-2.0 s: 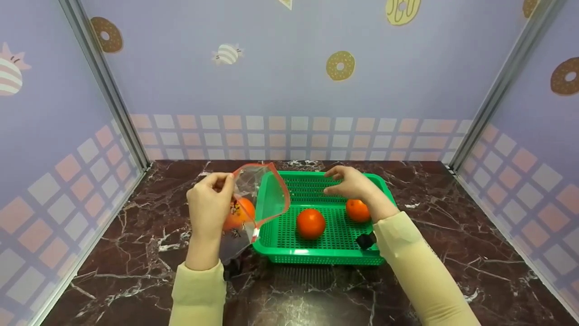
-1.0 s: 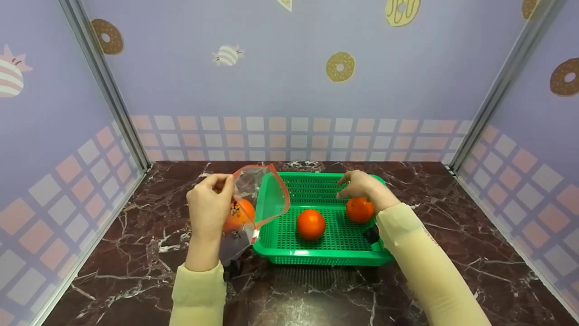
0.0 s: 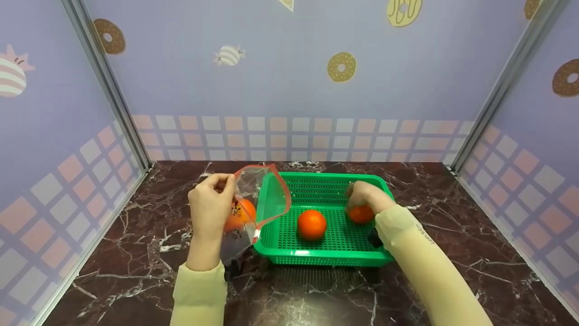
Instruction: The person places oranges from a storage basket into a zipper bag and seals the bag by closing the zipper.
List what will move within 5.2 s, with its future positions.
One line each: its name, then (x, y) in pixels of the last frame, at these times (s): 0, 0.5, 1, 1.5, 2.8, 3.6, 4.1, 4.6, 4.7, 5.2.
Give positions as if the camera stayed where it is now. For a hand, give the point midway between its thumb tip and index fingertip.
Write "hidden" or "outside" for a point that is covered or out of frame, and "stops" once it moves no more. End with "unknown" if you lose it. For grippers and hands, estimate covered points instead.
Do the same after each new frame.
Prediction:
orange: (360, 212) (360, 212) (360, 211) (359, 209) (345, 200) (340, 192) (336, 188) (331, 186) (330, 185) (325, 182)
right hand: (342, 199) (346, 204) (346, 204) (345, 202) (334, 190) (331, 181) (328, 174) (325, 173) (325, 172) (321, 168)

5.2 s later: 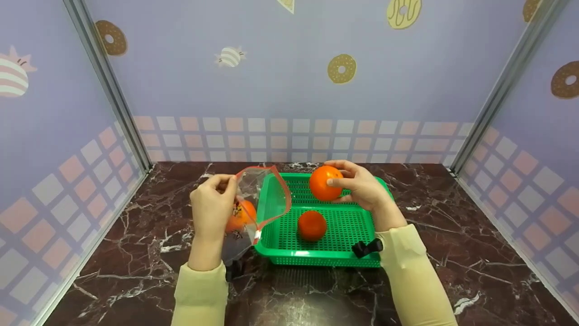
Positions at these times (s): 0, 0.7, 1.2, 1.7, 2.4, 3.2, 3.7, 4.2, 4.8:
orange: (326, 183) (316, 182) (304, 184) (296, 186) (281, 188) (269, 191) (263, 197) stops
right hand: (322, 169) (312, 169) (300, 171) (290, 172) (274, 175) (261, 180) (266, 182) (279, 180) (283, 193)

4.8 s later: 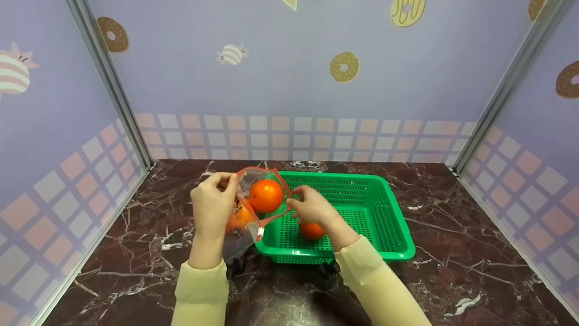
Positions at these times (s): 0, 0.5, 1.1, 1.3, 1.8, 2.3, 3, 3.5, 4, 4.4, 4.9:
clear zipper bag with red seal: (250, 212) (238, 206) (234, 208) (237, 210) (239, 211) stops
orange: (266, 196) (252, 193) (242, 211) stops
left hand: (233, 172) (216, 168) (201, 166) (209, 167) (216, 168) (221, 170) stops
right hand: (285, 192) (271, 184) (270, 177) (273, 180) (277, 184) (282, 183) (292, 178) (290, 184) (289, 199) (290, 209) (294, 218)

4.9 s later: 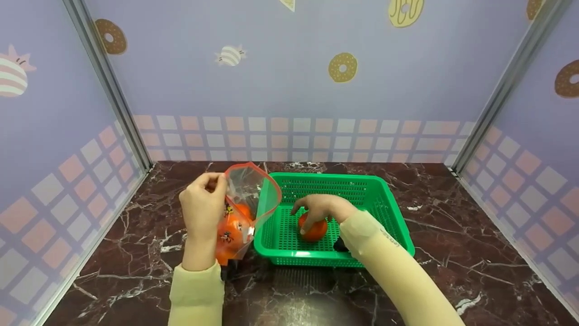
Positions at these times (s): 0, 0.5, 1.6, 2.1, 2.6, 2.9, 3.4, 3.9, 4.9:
orange: (313, 226) (312, 227) (310, 221) (305, 212) (302, 202) (299, 200) (298, 193) (298, 185) (274, 186)
right hand: (293, 219) (297, 224) (295, 216) (292, 206) (290, 195) (289, 191) (292, 182) (296, 172) (273, 176)

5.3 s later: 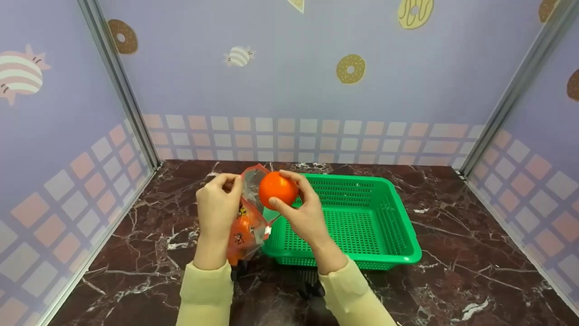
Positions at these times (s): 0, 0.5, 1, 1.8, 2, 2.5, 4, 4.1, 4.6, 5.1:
clear zipper bag with red seal: (249, 216) (249, 215) (250, 215) (250, 215) (250, 215) (248, 213) (238, 221) (238, 221) (239, 223) (240, 218)
orange: (278, 190) (272, 199) (262, 197) (258, 203) (258, 203) (257, 203) hidden hidden hidden hidden
left hand: (237, 174) (239, 175) (237, 173) (235, 173) (234, 173) (232, 173) (237, 173) (236, 175) (232, 178) (227, 184)
right hand: (271, 182) (264, 190) (268, 191) (283, 199) (280, 204) (279, 202) (234, 175) (233, 176) (232, 172) (240, 165)

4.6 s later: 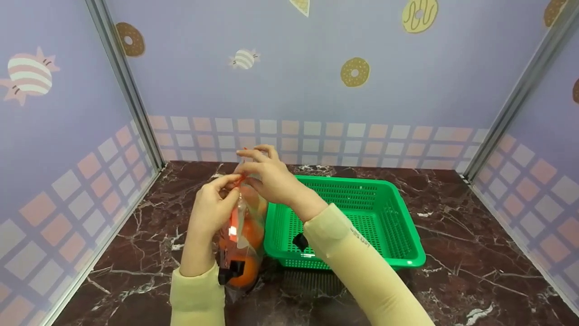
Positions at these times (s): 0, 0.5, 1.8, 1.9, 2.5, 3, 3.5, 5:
clear zipper bag with red seal: (242, 225) (244, 220) (216, 211) (217, 210) (226, 211) stops
left hand: (237, 180) (232, 185) (164, 162) (166, 162) (181, 161) (187, 162) (189, 161) (181, 160)
right hand: (237, 173) (244, 166) (239, 171) (235, 168) (196, 155) (191, 161) (195, 163) (206, 168)

